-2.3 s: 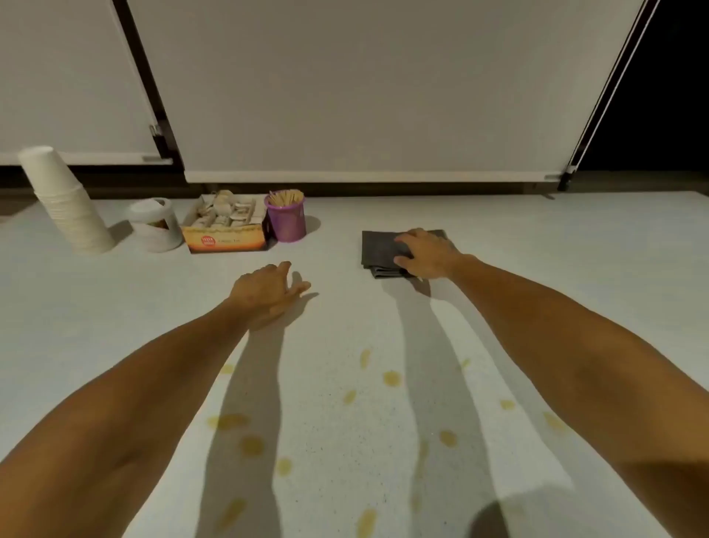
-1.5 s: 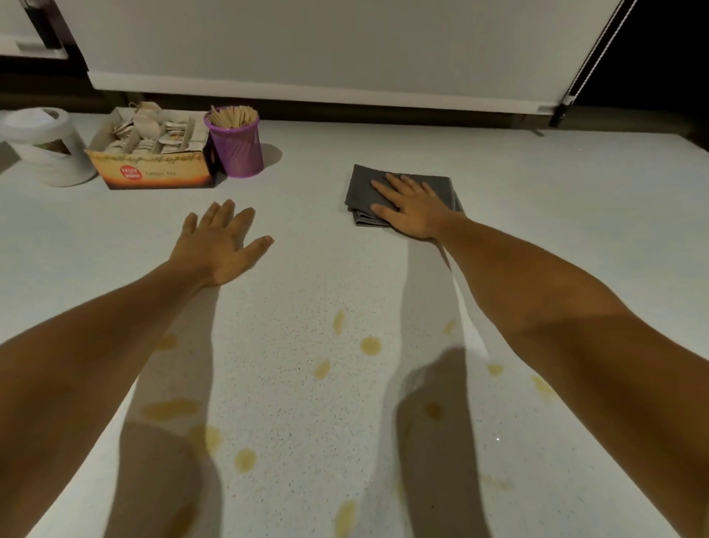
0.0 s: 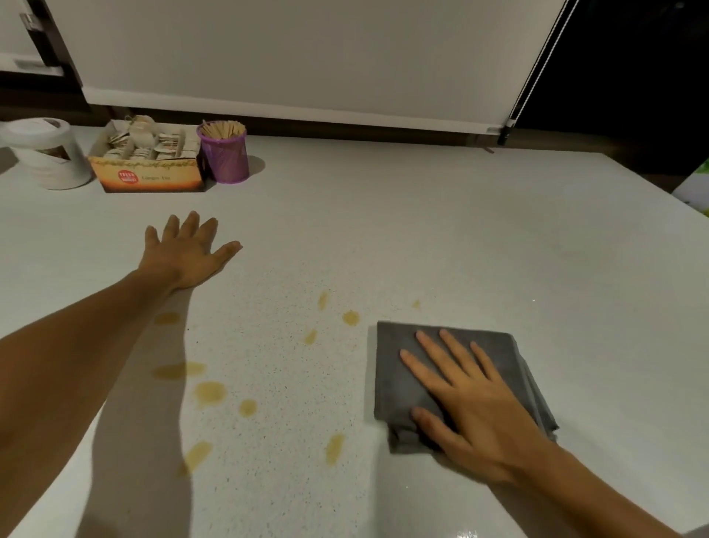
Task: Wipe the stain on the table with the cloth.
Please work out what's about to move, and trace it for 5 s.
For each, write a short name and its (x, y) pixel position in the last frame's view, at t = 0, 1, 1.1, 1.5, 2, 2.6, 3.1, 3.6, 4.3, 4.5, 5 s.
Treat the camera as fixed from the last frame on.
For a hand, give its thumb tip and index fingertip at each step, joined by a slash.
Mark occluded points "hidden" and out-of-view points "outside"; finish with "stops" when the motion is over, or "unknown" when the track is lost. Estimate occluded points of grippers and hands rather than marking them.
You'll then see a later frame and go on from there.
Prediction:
folded dark gray cloth: (456, 387) (359, 219) (361, 235) (391, 315) (431, 502) (356, 322) (286, 215) (266, 234) (356, 406) (395, 484) (351, 449)
left hand: (234, 242)/(213, 219) (235, 240)/(215, 215) (235, 241)/(215, 216) (230, 247)/(211, 222) (201, 264)/(173, 237) (175, 262)/(146, 239) (175, 260)/(146, 235) (175, 260)/(146, 235) (157, 308)/(135, 280) (154, 316)/(132, 285) (147, 311)/(140, 273)
right hand: (415, 401)/(407, 344) (329, 229)/(329, 209) (330, 244)/(328, 222) (352, 323)/(353, 287) outside/(359, 468) (292, 323)/(303, 280) (240, 222)/(245, 199) (215, 239)/(235, 214) (291, 442)/(292, 369) outside/(308, 458) (287, 507)/(257, 428)

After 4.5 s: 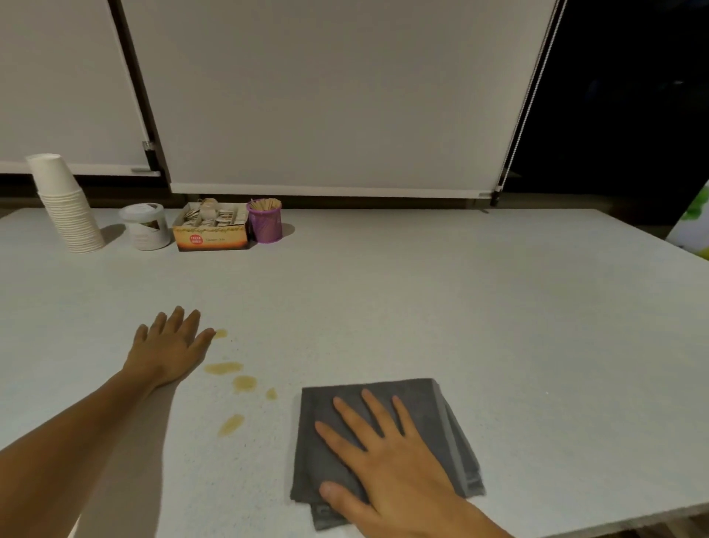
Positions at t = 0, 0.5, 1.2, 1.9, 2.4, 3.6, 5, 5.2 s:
folded dark gray cloth: (380, 447) (346, 419) (265, 289) (252, 307) (226, 437) (237, 308) (457, 355) (462, 397)
left hand: (208, 331)/(194, 312) (205, 326)/(200, 303) (198, 307)/(189, 289) (171, 312)/(171, 295) (172, 323)/(170, 307) (170, 323)/(167, 305) (209, 335)/(198, 326) (223, 335)/(211, 327)
right hand: (321, 492)/(314, 428) (296, 461)/(278, 402) (216, 290)/(234, 269) (206, 325)/(216, 298) (164, 501)/(160, 430) (184, 323)/(194, 295) (407, 352)/(421, 322) (407, 407)/(414, 359)

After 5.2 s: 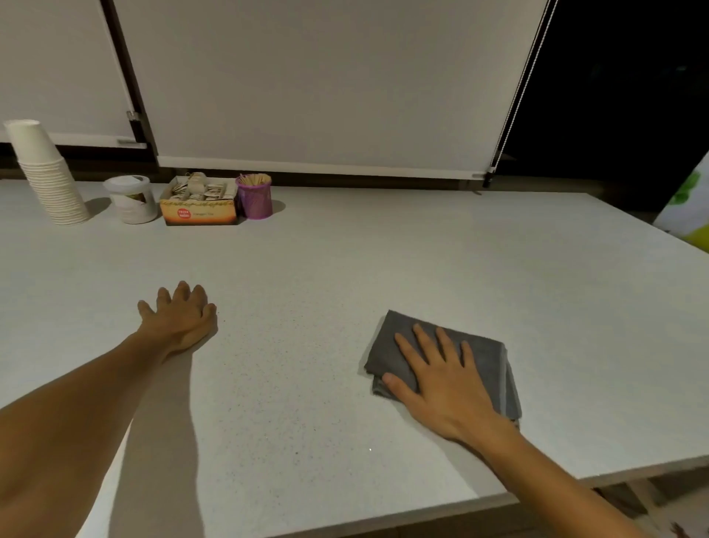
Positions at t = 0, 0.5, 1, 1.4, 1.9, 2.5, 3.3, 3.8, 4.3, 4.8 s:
folded dark gray cloth: (443, 366) (402, 372) (348, 282) (331, 248) (329, 277) (377, 398) (332, 298) (359, 269) (507, 308) (512, 369)
left hand: (211, 306)/(199, 299) (243, 293)/(232, 274) stops
right hand: (390, 374)/(399, 331) (347, 394)/(347, 343) (305, 292)/(311, 267) (290, 251)/(307, 234) (284, 285)/(300, 262) (333, 435)/(326, 377) (289, 293)/(299, 268) (327, 261)/(340, 245) (469, 289)/(487, 276) (465, 351)/(480, 324)

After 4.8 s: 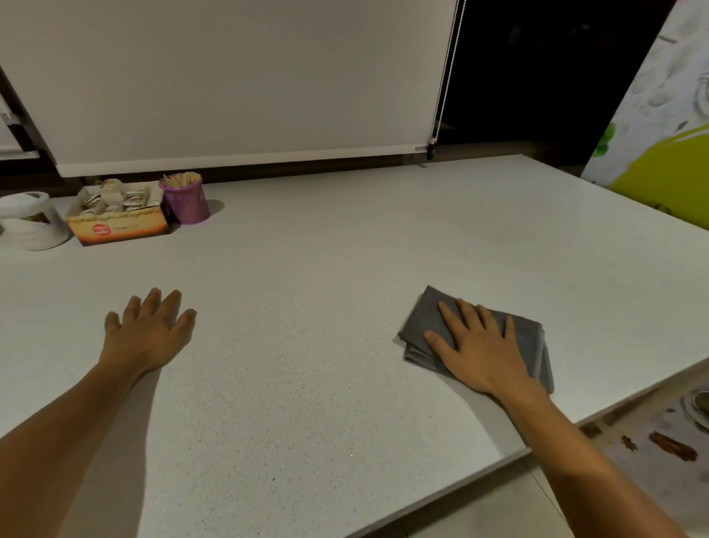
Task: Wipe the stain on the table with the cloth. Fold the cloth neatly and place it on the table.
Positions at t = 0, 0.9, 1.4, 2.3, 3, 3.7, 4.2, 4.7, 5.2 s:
folded dark gray cloth: (477, 341) (382, 387) (378, 380) (386, 384) (391, 387) (385, 381) (393, 378) (394, 295) (355, 216)
left hand: (189, 312)/(173, 292) (255, 317)/(241, 310) (304, 342)/(303, 331) (329, 348)/(292, 325) (342, 382)/(314, 341) (340, 355)/(318, 352) (352, 331)/(343, 333) (391, 243)/(387, 227) (374, 124)/(375, 130)
right hand: (432, 332)/(442, 301) (330, 401)/(325, 346) (396, 339)/(416, 305) (401, 382)/(405, 347) (452, 391)/(434, 374) (403, 366)/(433, 344) (398, 355)/(446, 300) (400, 277)/(414, 286) (364, 226)/(354, 228)

